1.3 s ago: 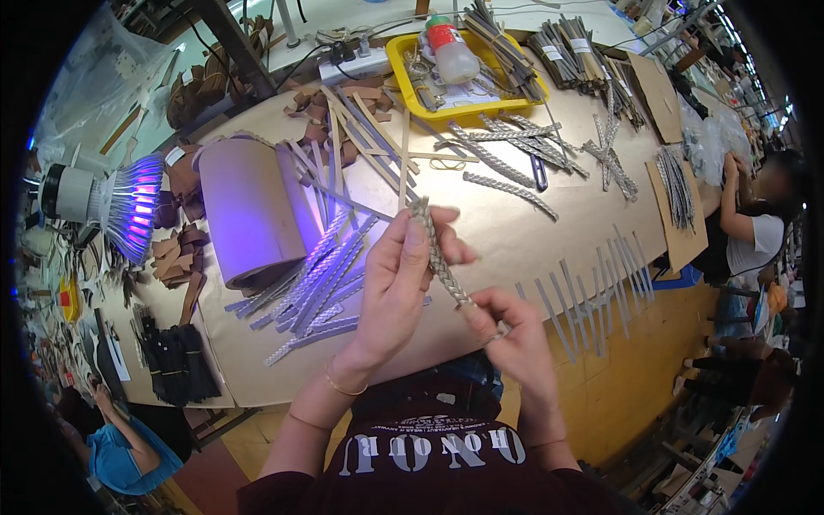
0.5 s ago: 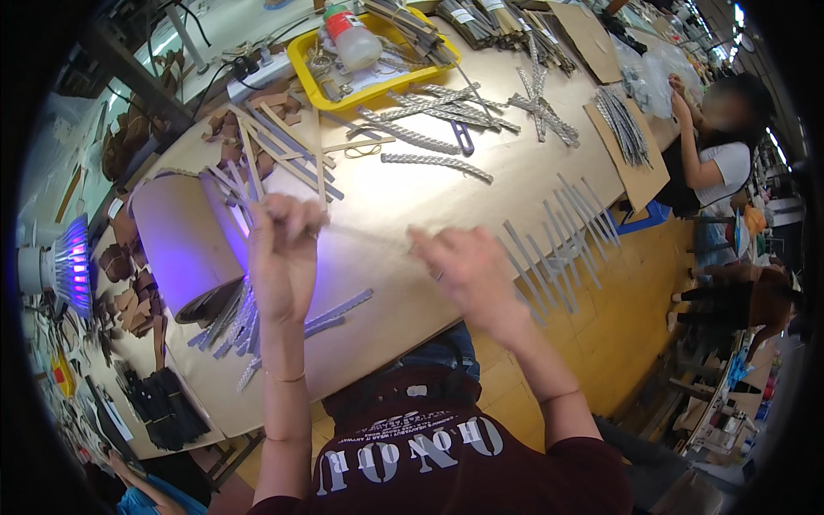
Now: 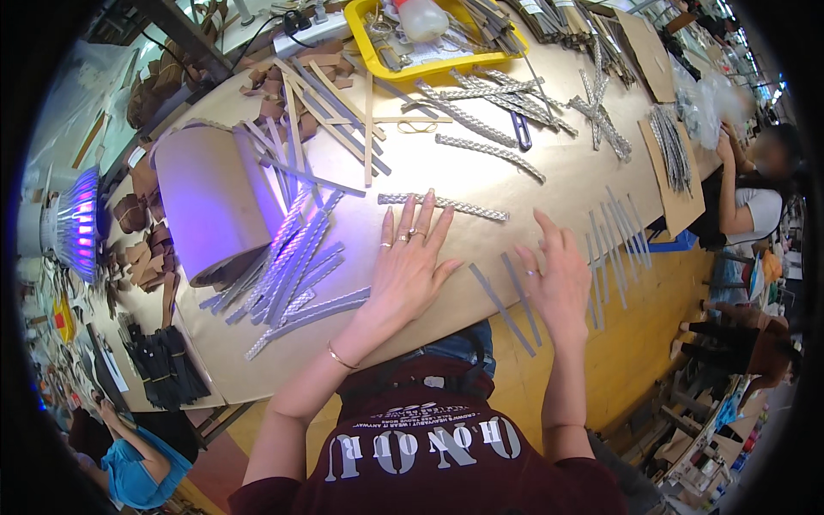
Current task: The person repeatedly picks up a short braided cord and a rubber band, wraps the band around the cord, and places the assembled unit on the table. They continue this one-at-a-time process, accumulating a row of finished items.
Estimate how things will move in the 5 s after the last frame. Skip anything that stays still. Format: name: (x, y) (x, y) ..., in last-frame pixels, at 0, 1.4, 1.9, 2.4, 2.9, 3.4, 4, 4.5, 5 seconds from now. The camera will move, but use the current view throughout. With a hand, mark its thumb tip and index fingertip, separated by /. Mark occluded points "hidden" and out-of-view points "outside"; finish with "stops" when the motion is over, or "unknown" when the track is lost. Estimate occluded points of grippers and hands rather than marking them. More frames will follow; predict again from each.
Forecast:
silver braided cord: (443, 203) (447, 223) (447, 223) (404, 228) (402, 230) (400, 226) (421, 228) (419, 227) (441, 233)
flat gray strip: (521, 299) (462, 302) (453, 276) (408, 230) (407, 232) (405, 230) (423, 233) (420, 233) (441, 239)
left hand: (455, 263)/(443, 207) (440, 302)/(441, 290) (424, 270)/(416, 247) (398, 267)/(392, 236) (396, 269)/(390, 238) (396, 267)/(391, 230) (396, 262)/(389, 225) (403, 269)/(392, 226) (436, 281)/(414, 225)
right hand: (521, 251)/(532, 235) (482, 306)/(495, 303) (435, 278)/(451, 260) (410, 224)/(419, 228) (412, 227)/(421, 231) (410, 224)/(420, 230) (435, 227)/(446, 234) (433, 228)/(444, 237) (460, 234)/(472, 245)

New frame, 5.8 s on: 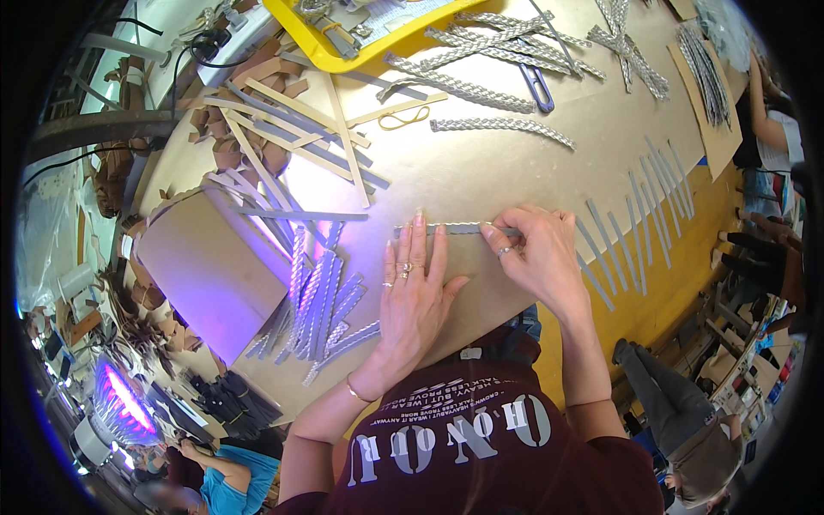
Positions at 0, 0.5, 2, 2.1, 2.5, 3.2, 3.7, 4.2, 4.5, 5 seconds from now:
silver braided cord: (463, 224) (463, 224) (437, 237) (438, 236) (435, 234) (436, 233) (441, 230) (445, 224) (458, 228) (547, 193)
flat gray strip: (463, 229) (463, 228) (436, 241) (437, 241) (434, 239) (435, 238) (439, 235) (447, 226) (459, 228) (547, 195)
left hand: (464, 280)/(437, 225) (480, 274)/(470, 222) (483, 294)/(457, 234) (485, 294)/(462, 234) (490, 290)/(472, 232) unknown
right hand: (490, 229)/(501, 237) (502, 230)/(516, 236) (498, 237)/(511, 241) (507, 239)/(518, 241) (507, 236)/(517, 240) (513, 235)/(519, 235) (528, 258)/(521, 228) (531, 248)/(520, 221) (529, 233)/(524, 211) (536, 188)/(535, 167)

